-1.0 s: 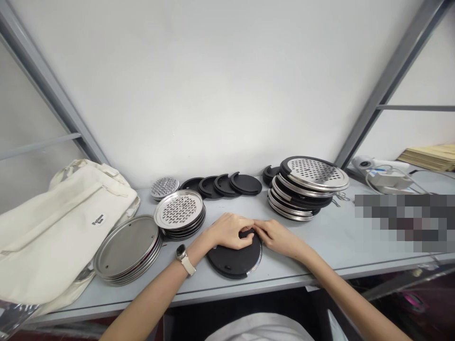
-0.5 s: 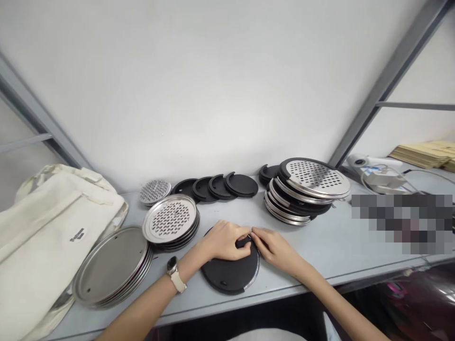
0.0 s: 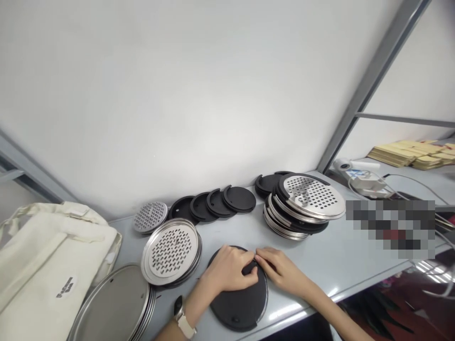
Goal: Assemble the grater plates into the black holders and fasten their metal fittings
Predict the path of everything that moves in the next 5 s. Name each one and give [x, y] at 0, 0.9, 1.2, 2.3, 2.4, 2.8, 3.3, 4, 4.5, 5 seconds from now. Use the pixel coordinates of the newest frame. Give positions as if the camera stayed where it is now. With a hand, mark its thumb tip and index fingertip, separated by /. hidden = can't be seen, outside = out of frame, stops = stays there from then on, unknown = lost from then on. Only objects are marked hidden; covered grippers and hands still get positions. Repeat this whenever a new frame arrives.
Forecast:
round black holder with grater plate: [238, 291] [239, 289] [238, 291] [238, 290] [237, 289] [238, 289] [237, 290] [238, 277] [235, 266] [235, 266]
small metal clip: [255, 256] [254, 256] [255, 257] [255, 256] [254, 257] [255, 256] [257, 252] [257, 241] [250, 233] [245, 236]
left hand: [253, 269]/[247, 267] [252, 273]/[246, 270] [252, 272]/[247, 270] [252, 273]/[246, 270] [252, 273]/[246, 271] [251, 272]/[247, 269] [251, 272]/[247, 268] [250, 256]/[245, 256] [246, 249]/[241, 249] [245, 250]/[243, 249]
right hand: [257, 257]/[261, 270] [257, 258]/[262, 270] [258, 258]/[263, 270] [258, 258]/[262, 269] [258, 258]/[263, 270] [258, 260]/[265, 270] [261, 255]/[262, 260] [260, 244]/[259, 248] [247, 234]/[248, 240] [246, 236]/[249, 243]

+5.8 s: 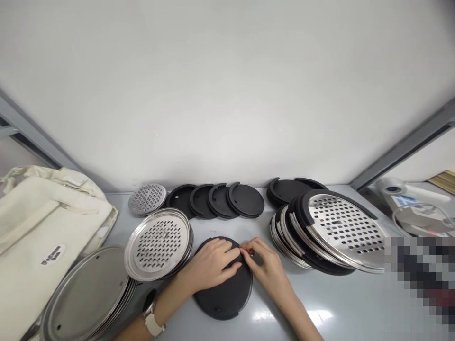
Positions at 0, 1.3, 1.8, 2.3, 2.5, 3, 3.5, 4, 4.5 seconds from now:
right hand: [245, 249]/[243, 256] [246, 248]/[243, 250] [245, 248]/[241, 246] [245, 249]/[246, 256] [246, 248]/[244, 256] [247, 250]/[244, 259] stops

